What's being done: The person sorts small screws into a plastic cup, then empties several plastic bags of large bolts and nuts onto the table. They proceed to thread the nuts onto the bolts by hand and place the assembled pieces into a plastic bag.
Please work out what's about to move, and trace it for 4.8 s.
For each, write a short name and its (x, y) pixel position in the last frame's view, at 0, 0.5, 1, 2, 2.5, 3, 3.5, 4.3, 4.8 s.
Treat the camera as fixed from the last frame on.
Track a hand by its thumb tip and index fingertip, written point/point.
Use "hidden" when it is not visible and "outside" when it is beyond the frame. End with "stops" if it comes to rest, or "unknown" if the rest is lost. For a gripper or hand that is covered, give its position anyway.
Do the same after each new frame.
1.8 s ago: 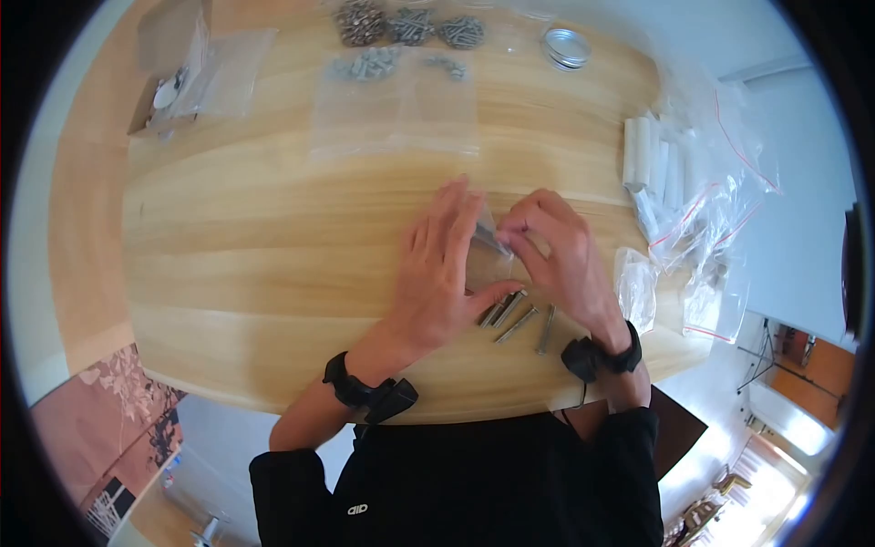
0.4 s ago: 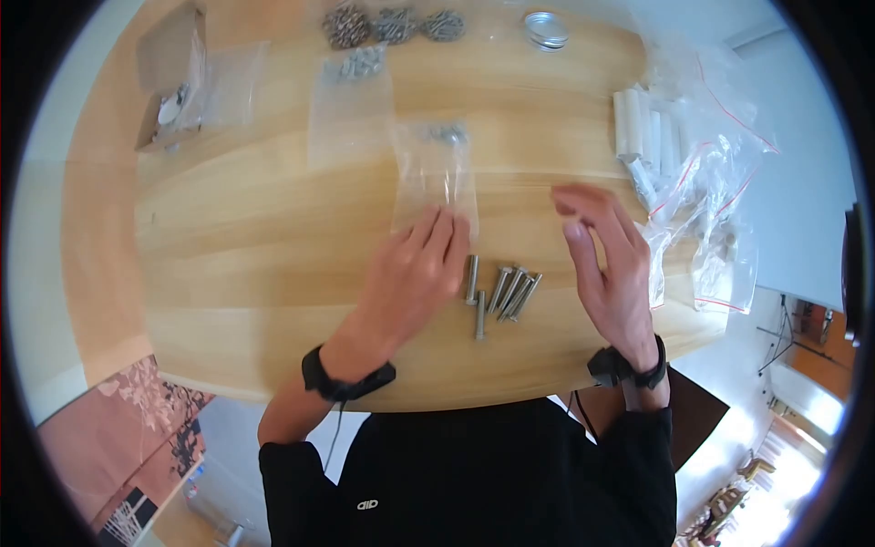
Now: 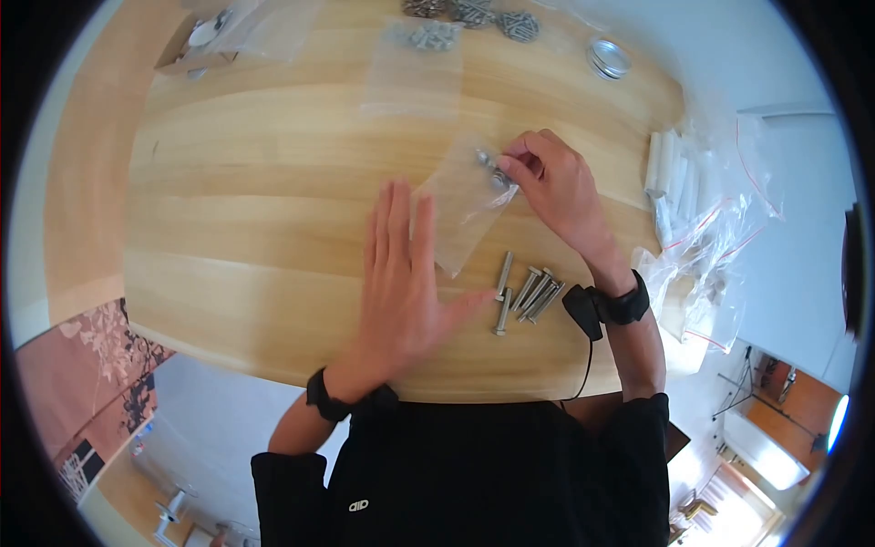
clear plastic bag for a few short bolts: (465, 205) (477, 249) (651, 307) (628, 255) (628, 255) (628, 255) hidden hidden hidden
clear plastic bag for many short bolts: (414, 71) (414, 71) (414, 71) (415, 105) (418, 232) (398, 266) (459, 264) (652, 258) (638, 258)
bunch of short silver bolts: (428, 37) (428, 37) (428, 37) (415, 72) (418, 208) (401, 278) (413, 291) (469, 286) (467, 301)
left hand: (492, 289)/(426, 186) (488, 295)/(438, 185) (531, 320)/(513, 224) (407, 174)/(420, 141) (446, 321)/(426, 259) (457, 300)/(359, 204) (467, 310)/(395, 204) (505, 342)/(493, 252) (509, 340)/(489, 252)
right hand: (507, 165)/(511, 152) (520, 260)/(531, 249) (695, 294)/(693, 291) (583, 280)/(582, 263) (442, 197)/(448, 181) (434, 265)/(431, 249) (498, 280)/(505, 279) (602, 303)/(643, 247) (593, 305)/(621, 253)

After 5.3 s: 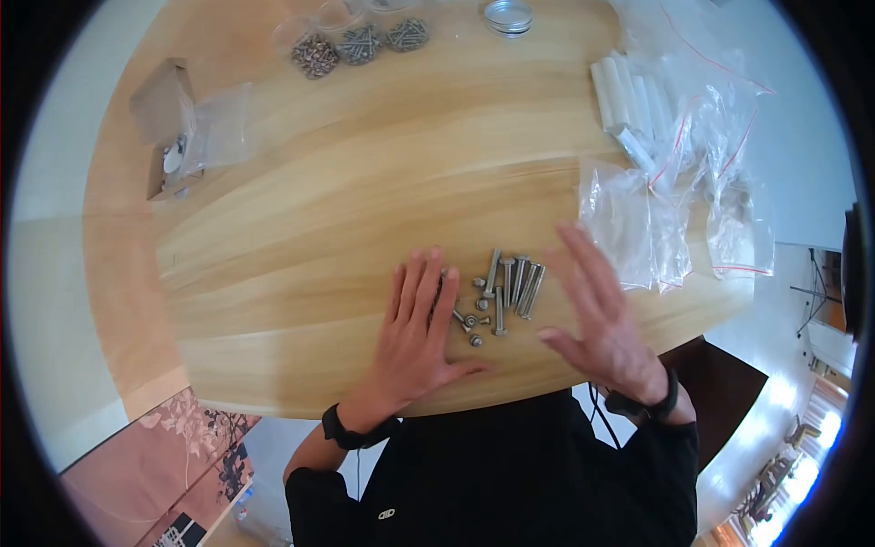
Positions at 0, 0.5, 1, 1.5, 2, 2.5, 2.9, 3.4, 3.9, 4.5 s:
clear plastic jar for bronze screws: (306, 48) (306, 48) (300, 58) (408, 207) (398, 220) (402, 244) (402, 250) (403, 226) (396, 240) (405, 232)
bunch of small bronze screws: (314, 56) (314, 56) (309, 66) (416, 208) (414, 215) (402, 251) (401, 255) (400, 251) (402, 262) (399, 249)
left hand: (492, 359)/(453, 266) (463, 291)/(381, 194) (331, 73)/(296, 46) (444, 241)/(402, 165) (422, 276)/(339, 191) (423, 272)/(358, 203) unknown
right hand: (537, 332)/(551, 252) (486, 299)/(481, 238) (488, 285)/(488, 236) (458, 251)/(434, 150) (433, 229)/(371, 185) (425, 230)/(377, 215) (424, 228)/(373, 214) (429, 220)/(375, 206) (419, 218)/(368, 209) (432, 208)/(381, 200)

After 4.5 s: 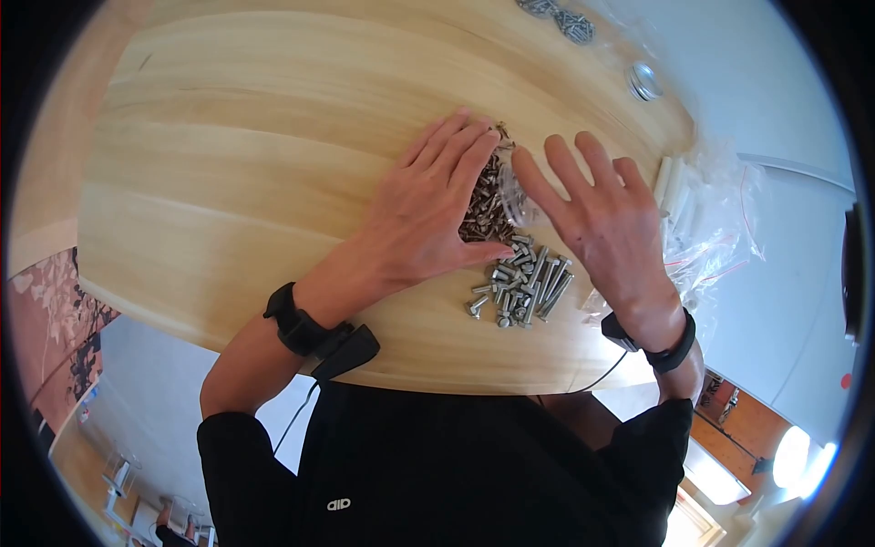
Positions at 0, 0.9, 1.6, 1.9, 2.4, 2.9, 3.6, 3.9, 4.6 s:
clear plastic bag for many short bolts: (642, 279) (642, 279) (642, 279) (642, 279) (642, 279) (642, 279) (642, 279) (640, 279) (669, 316)
clear plastic jar for bronze screws: (526, 194) (547, 181) outside outside outside stops
bunch of short silver bolts: (505, 283) (505, 283) (505, 283) (505, 283) (505, 283) (506, 286) (522, 254) (513, 277) (513, 277)
long silver bolt: hidden hidden (562, 297) (562, 297) (562, 297) (569, 286) (575, 291) (555, 281) (555, 281)
left hand: (505, 247)/(497, 132) (557, 274)/(539, 110) outside outside outside (500, 354)/(550, 277) (558, 314)/(583, 289) (590, 269)/(608, 268) (586, 292)/(607, 256)
right hand: (565, 191)/(533, 150) (523, 213)/(588, 117) (580, 321)/(600, 297) (591, 317)/(609, 305) (584, 318)/(606, 304) (550, 313)/(579, 277) (572, 333)/(601, 313) (610, 328)/(635, 307) (678, 379)/(689, 378)

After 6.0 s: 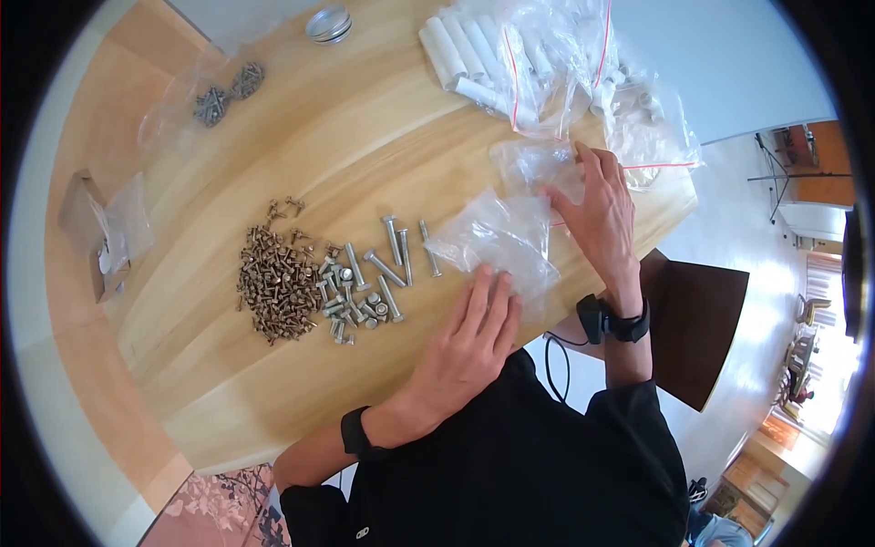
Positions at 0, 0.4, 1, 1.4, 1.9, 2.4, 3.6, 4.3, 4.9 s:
clear plastic bag for many short bolts: (495, 243) (498, 231) (438, 199) stops
small zip bag with red seal: (536, 168) (644, 185) (504, 205) (510, 190) (498, 208) (498, 208) (502, 167) (301, 204) (295, 222)
bunch of small bronze screws: (279, 280) (279, 280) (279, 280) (279, 280) (285, 266) (264, 291) (214, 289) stops
left hand: (507, 346)/(511, 300) (511, 325)/(509, 279) (391, 293)/(377, 266) (337, 293)/(299, 247) (291, 274)/(271, 234) (249, 272)/(222, 240) (264, 291)/(246, 254) (266, 207)/(266, 192) (315, 231)/(281, 190)
right hand: (563, 180)/(583, 150) (643, 184)/(653, 165) (522, 263)/(515, 205) (514, 240)/(499, 186) (379, 312)/(345, 253) (332, 305)/(289, 258) (534, 199)/(523, 185) (342, 234)/(309, 195) (331, 260)/(311, 216)

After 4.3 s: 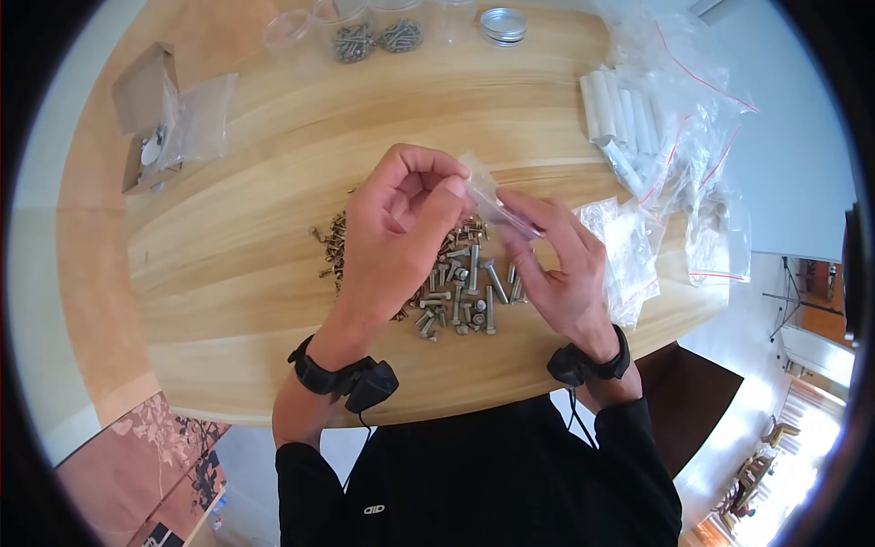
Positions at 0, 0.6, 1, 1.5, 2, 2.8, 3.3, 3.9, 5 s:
small zip bag with red seal: (492, 200) (491, 217) (520, 217) (492, 187) (460, 181) (490, 246) (568, 187) (536, 141) (536, 185)
long silver bolt: (527, 276) (527, 276) (527, 276) (527, 276) (527, 284) (500, 234) (503, 260) (456, 194) (470, 203)
long silver bolt: (514, 274) (514, 274) (514, 274) (514, 274) (514, 274) (514, 274) (514, 274) (514, 274) (624, 201)
left hand: (463, 187)/(456, 169) (513, 237)/(491, 179) (502, 225)/(510, 175) (471, 211)/(466, 199) (450, 188)/(445, 180) (475, 219)/(473, 214) (309, 159)/(358, 121) (405, 165)/(466, 150) (440, 166)/(481, 165)
right hand: (502, 242)/(503, 195) (497, 264)/(506, 218) (544, 219)/(522, 209) (546, 222)/(563, 201) (530, 283)/(546, 241) (529, 252)/(516, 231) (595, 207)/(585, 199) (674, 173)/(648, 163) (626, 208)/(638, 195)

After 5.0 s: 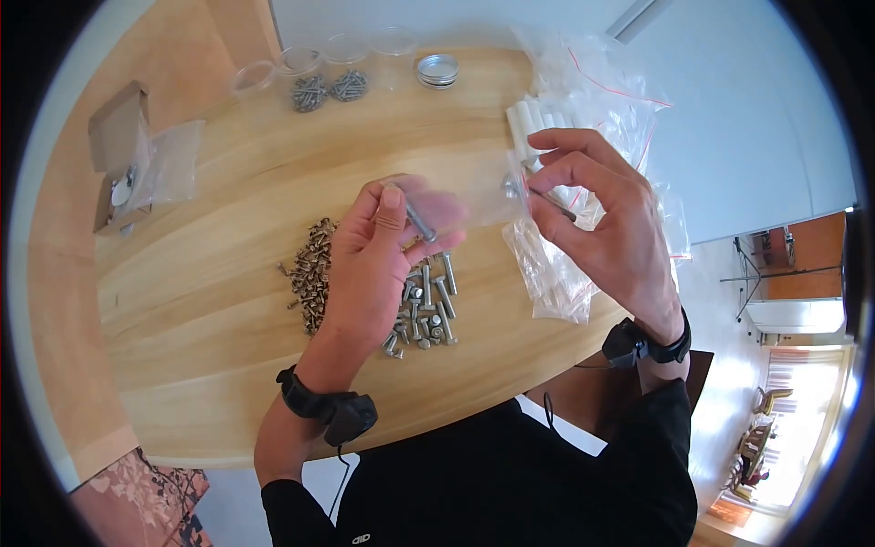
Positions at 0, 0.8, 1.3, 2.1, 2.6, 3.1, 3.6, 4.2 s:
small zip bag with red seal: (468, 194) (455, 229) (456, 233) (462, 243) (454, 239) (467, 220) (498, 229) (518, 234)
long silver bolt: (417, 219) (400, 213) (391, 220) (413, 253) (418, 253) (428, 209) (433, 238) (453, 235)
long silver bolt: (547, 201) (543, 258) (533, 255) (465, 232) (461, 250) (490, 237) (502, 243) (510, 253)
left hand: (391, 187)/(423, 186) (424, 208)/(426, 200) (435, 215)/(416, 206) (477, 248)/(466, 218) (433, 223)/(464, 209) (420, 228)/(455, 196) (475, 263)/(459, 235) (459, 248)/(457, 214)
right hand: (542, 199)/(550, 186) (501, 230)/(503, 224) (505, 237)/(510, 236) (495, 239)/(509, 244) (488, 245)/(498, 224) (511, 190)/(513, 188) (497, 273)/(502, 222) (505, 247)/(532, 236)

